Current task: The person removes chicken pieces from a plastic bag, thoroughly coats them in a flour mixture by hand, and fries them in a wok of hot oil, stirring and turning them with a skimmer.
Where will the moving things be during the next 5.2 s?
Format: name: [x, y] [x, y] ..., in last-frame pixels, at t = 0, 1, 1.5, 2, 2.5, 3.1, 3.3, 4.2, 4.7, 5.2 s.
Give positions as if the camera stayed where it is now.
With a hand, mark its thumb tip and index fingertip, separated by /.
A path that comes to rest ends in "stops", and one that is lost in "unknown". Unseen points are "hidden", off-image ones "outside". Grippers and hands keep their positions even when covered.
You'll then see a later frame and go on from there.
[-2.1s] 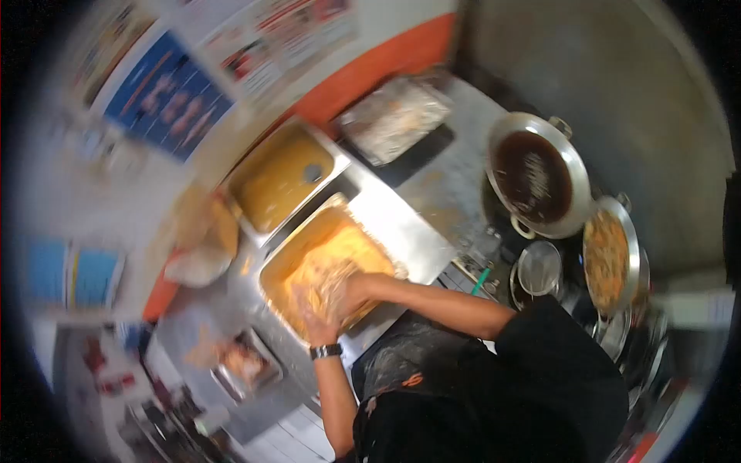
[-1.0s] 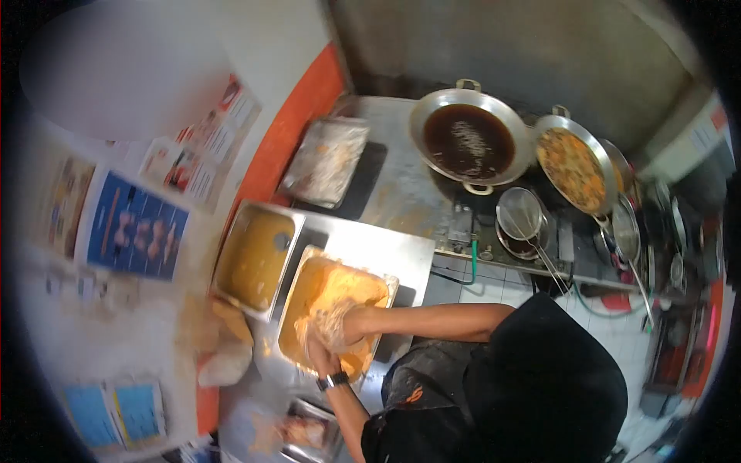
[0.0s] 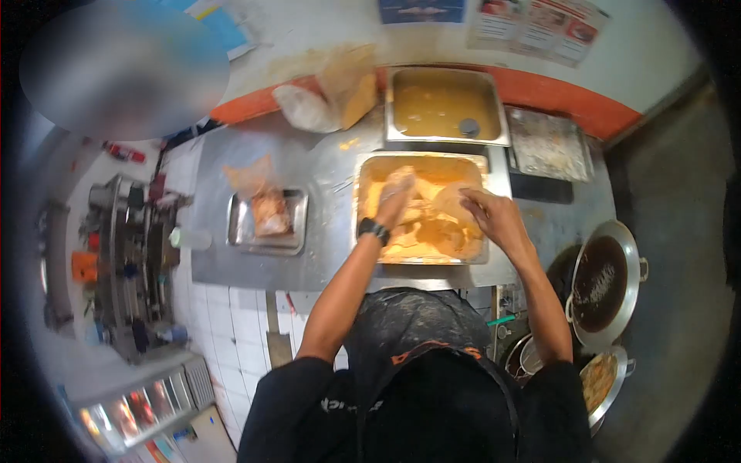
left hand: [410, 179]/[413, 174] [379, 175]/[406, 178] [421, 159]/[422, 150] [441, 164]/[440, 153] [423, 158]/[426, 152] [423, 164]/[434, 158] [415, 152]/[427, 149] [399, 107]/[430, 117] [431, 140]/[449, 154] [397, 178]/[414, 181]
right hand: [472, 201]/[471, 182] [368, 247]/[376, 228] [401, 236]/[406, 260] [396, 234]/[385, 221] [386, 230]/[369, 218] [357, 209]/[351, 194] [358, 214]/[347, 205] [355, 255]/[355, 250] [420, 359]/[414, 348] [414, 407]/[428, 394]

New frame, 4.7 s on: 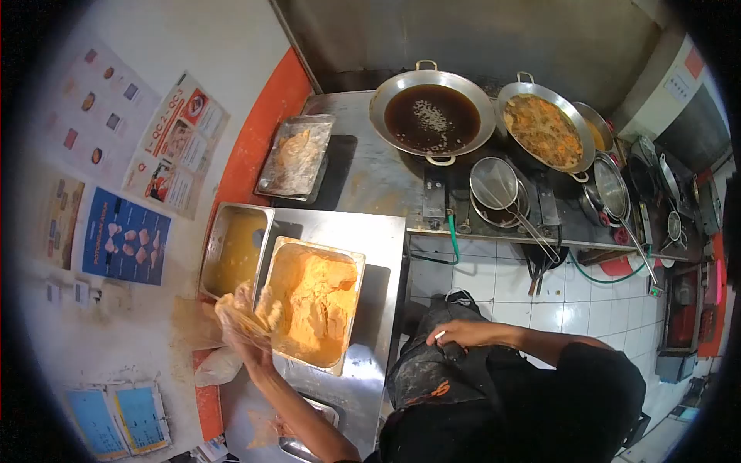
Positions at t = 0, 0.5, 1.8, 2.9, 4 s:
long-handled wire mesh skimmer: [496, 186] [496, 186] [496, 186] [496, 186] [524, 146]
left hand: [219, 307]/[234, 293] [253, 333]/[261, 318] [272, 357]/[272, 333] [289, 331]/[286, 311] [263, 288]/[264, 271]
right hand: [436, 339]/[427, 342] [498, 345]/[489, 328] [469, 330]/[466, 324] [371, 337]/[368, 332] [544, 238]/[550, 220]

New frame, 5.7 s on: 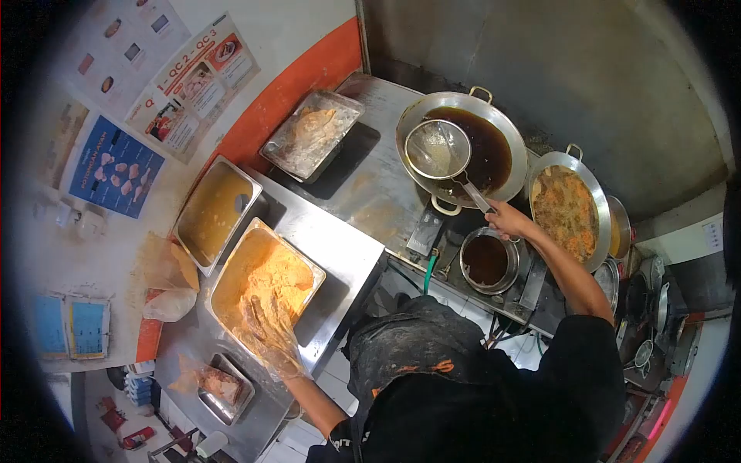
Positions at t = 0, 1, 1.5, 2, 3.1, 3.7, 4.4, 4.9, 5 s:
long-handled wire mesh skimmer: [440, 152] [506, 258] [584, 239] [599, 218] [580, 220] [606, 218] [617, 222] [606, 220] [601, 227]
left hand: [247, 330]/[249, 305] [234, 342]/[242, 315] [255, 341]/[259, 320] [341, 326]/[321, 313] [380, 344]/[376, 308] [361, 356]/[354, 327] [343, 334]/[355, 303] [393, 348]/[403, 315] [394, 355]/[403, 324]
right hand: [488, 218]/[481, 201] [488, 352]/[499, 338] [560, 334]/[569, 324] [603, 270]/[602, 268] [596, 265]/[598, 271] [617, 271]/[618, 268] [622, 289]/[621, 287] [620, 271]/[620, 267] [618, 278]/[617, 276]

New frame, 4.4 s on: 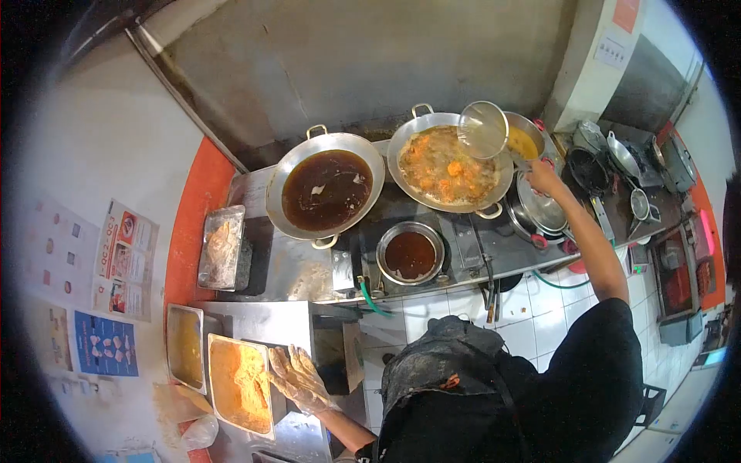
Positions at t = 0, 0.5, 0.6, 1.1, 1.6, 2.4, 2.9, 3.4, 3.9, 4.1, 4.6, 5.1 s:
long-handled wire mesh skimmer: [484, 132] [483, 138] [484, 148] [473, 173] [487, 144] [450, 166] [460, 187] [402, 257] [411, 253] stops
left hand: [271, 380]/[275, 355] [298, 373]/[301, 345] [307, 378]/[311, 352] [320, 375]/[327, 354] [331, 363]/[337, 348] [344, 440]/[353, 436] [357, 450]/[360, 447] [361, 457]/[359, 454] outside outside outside outside
right hand: [531, 181]/[529, 180] [527, 167]/[525, 163] [532, 174]/[530, 174] [511, 189]/[517, 194] [532, 174]/[531, 173] [487, 233]/[490, 232] [485, 255]/[487, 253] [419, 326]/[423, 317] [468, 282]/[475, 273] [462, 279]/[471, 274] stops

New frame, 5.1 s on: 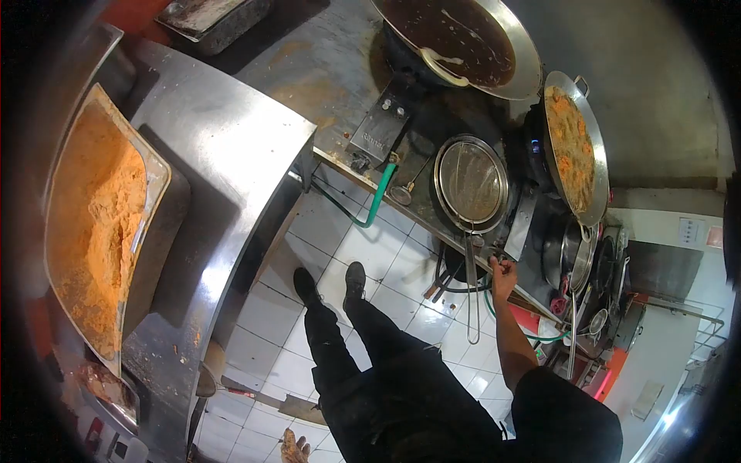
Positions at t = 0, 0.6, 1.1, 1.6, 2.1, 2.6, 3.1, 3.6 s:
left hand: [289, 436]/[289, 430] [289, 437]/[286, 428] [284, 434]/[285, 428] [289, 435]/[286, 427] [292, 436]/[288, 427] [265, 448]/[247, 435] [121, 253]/[112, 237] [99, 228]/[86, 190]
right hand: [495, 259]/[501, 264] [496, 258]/[503, 263] [496, 256]/[502, 263] [496, 256]/[502, 262] [496, 256]/[502, 262] [508, 298]/[501, 297] [587, 229]/[562, 222] [447, 243]/[437, 240]

